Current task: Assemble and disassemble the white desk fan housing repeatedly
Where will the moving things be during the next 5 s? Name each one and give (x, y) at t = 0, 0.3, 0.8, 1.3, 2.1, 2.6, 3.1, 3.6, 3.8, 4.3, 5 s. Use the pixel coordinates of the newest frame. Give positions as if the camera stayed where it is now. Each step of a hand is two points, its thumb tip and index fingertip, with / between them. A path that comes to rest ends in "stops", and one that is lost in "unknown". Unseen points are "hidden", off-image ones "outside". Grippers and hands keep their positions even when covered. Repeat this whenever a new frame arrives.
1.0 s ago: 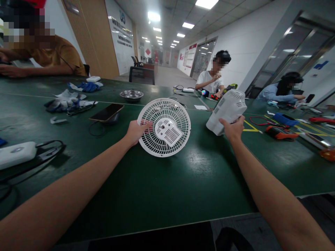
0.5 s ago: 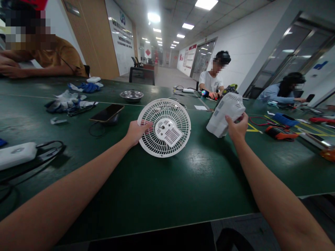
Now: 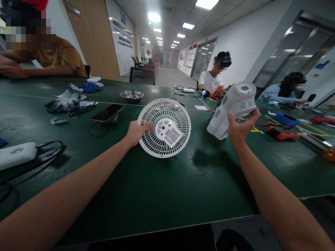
white round fan grille with motor: (164, 128) (164, 128) (165, 128) (165, 129) (164, 143) (165, 144) (165, 144) (164, 145) (164, 145) (166, 148) (166, 148)
white vented motor cover: (241, 100) (196, 115) (194, 124) (191, 124) (191, 124) (190, 124) (190, 119) (173, 130) stops
left hand: (153, 124)/(151, 123) (152, 124)/(151, 123) (152, 123)/(151, 123) (153, 122)/(151, 123) (152, 122)/(151, 124) (153, 124)/(152, 125) (153, 124)/(152, 125) (153, 124)/(153, 125) (153, 124)/(153, 124) (167, 142)/(169, 128) (168, 142)/(168, 127)
right hand: (227, 115)/(248, 106) (195, 126)/(204, 118) (191, 128)/(198, 120) (180, 129)/(171, 138) (179, 144)/(183, 133) (189, 134)/(195, 119) (201, 119)/(194, 119) (179, 142)/(185, 117) (177, 143)/(184, 116) (179, 142)/(182, 120) (176, 142)/(179, 120)

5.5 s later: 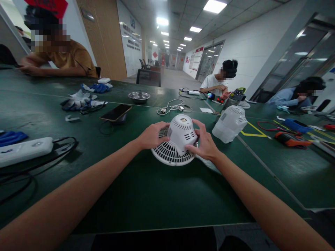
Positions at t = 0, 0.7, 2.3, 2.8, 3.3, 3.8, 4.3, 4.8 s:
white round fan grille with motor: (173, 146) (175, 147) (173, 141) (176, 132) (178, 133) (174, 131) stops
white vented motor cover: (182, 132) (180, 132) (189, 127) (191, 121) (194, 130) (210, 132) stops
white vented motor cover: (236, 117) (236, 117) (236, 117) (236, 117) (236, 117) (236, 117) (231, 116) (249, 99)
stack of white motor covers: (229, 125) (229, 125) (229, 125) (229, 125) (229, 125) (229, 125) (228, 120) (236, 108)
left hand: (171, 138)/(174, 125) (176, 148)/(178, 117) (154, 118)/(156, 130) (165, 126)/(166, 126) (164, 128)/(163, 130) (161, 128)/(160, 128) stops
right hand: (183, 147)/(190, 121) (186, 150)/(186, 123) (187, 142)/(197, 116) (195, 131)/(188, 130) (198, 127)/(197, 123) (215, 125)/(220, 115) (219, 129)/(234, 124) (223, 117)/(243, 113)

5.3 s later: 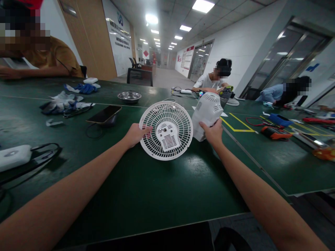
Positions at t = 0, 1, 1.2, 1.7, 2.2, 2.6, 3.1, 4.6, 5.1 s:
white vented motor cover: (199, 132) (211, 129) (210, 129) (212, 130) (212, 130) (212, 130) hidden hidden hidden
white vented motor cover: (211, 106) (229, 107) (228, 107) (231, 106) (232, 105) (233, 104) (195, 113) (191, 130) (192, 128)
stack of white motor covers: (207, 114) (221, 117) stops
right hand: (200, 123)/(212, 120) (216, 122)/(226, 120) (215, 122)/(227, 119) (224, 118)/(236, 111) (224, 118)/(239, 110) (225, 117)/(242, 109) (193, 126)/(201, 119) (216, 123)/(235, 114) (185, 135)/(190, 119)

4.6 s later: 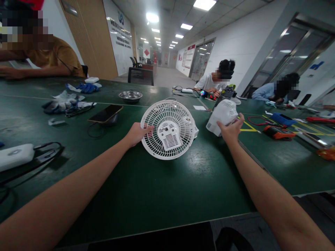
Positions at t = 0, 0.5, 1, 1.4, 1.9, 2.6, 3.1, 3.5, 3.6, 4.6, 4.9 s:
white round fan grille with motor: (167, 130) (168, 130) (168, 130) (168, 131) (170, 129) (169, 137) (165, 142) (166, 143) (166, 143) (166, 145) (167, 145)
white vented motor cover: (193, 130) (194, 127) (195, 126) (195, 123) (195, 123) (195, 123) (191, 124) (187, 125) (186, 125) (174, 127) (174, 127)
left hand: (154, 127)/(153, 129) (155, 127)/(154, 129) (154, 127)/(154, 128) (154, 127)/(154, 127) (154, 124)/(152, 127) (145, 120)/(154, 125) (154, 126)/(156, 126) (155, 126)/(154, 125) (155, 126)/(154, 124) (159, 134)/(162, 124) (160, 133)/(167, 122)
right hand: (218, 122)/(238, 113) (186, 134)/(192, 119) unknown

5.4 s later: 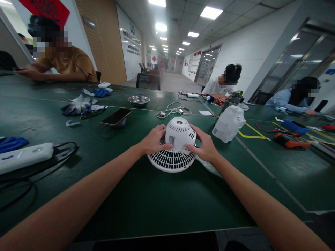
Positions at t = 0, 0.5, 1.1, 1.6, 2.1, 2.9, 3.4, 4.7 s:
white round fan grille with motor: (172, 151) (171, 153) (171, 152) (171, 153) (175, 150) (175, 150) (175, 150) (176, 145)
left hand: (174, 145)/(175, 133) (174, 147)/(174, 132) (174, 146)/(174, 130) (173, 148)/(173, 132) (176, 154)/(173, 118) (174, 153)/(176, 123) (173, 158)/(173, 121) (163, 130)/(164, 120)
right hand: (185, 146)/(187, 124) (184, 147)/(186, 125) (181, 147)/(185, 125) (184, 147)/(187, 129) (185, 152)/(188, 123) (186, 153)/(185, 127) (183, 154)/(186, 125) (191, 138)/(193, 119)

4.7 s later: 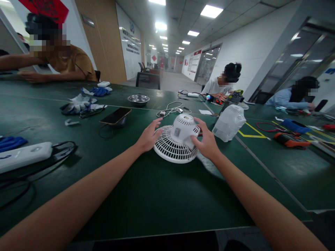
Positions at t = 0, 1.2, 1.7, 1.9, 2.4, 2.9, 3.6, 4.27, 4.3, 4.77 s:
white round fan grille with motor: (175, 144) (177, 131) (180, 133) (180, 133) (173, 129) (171, 128) stops
white vented motor cover: (185, 130) (187, 130) (190, 133) (190, 133) (209, 127) (208, 133) (208, 133) (208, 133) (208, 133) (214, 130)
stack of white motor covers: (229, 123) (229, 123) (229, 123) (229, 123) (229, 123) (229, 123) (231, 122) (223, 115) (219, 117) (226, 116)
left hand: (163, 129)/(163, 120) (162, 128)/(162, 130) (166, 136)/(163, 134) (166, 135)/(163, 134) (162, 133)/(158, 133) (159, 133)/(156, 131) stops
right hand: (191, 138)/(193, 118) (192, 132)/(183, 135) (193, 133)/(190, 132) (193, 132)/(190, 130) (206, 133)/(212, 123) (228, 127)/(247, 119) (219, 132)/(232, 129) (212, 125)/(225, 121) (210, 126)/(223, 122) (216, 125)/(229, 121)

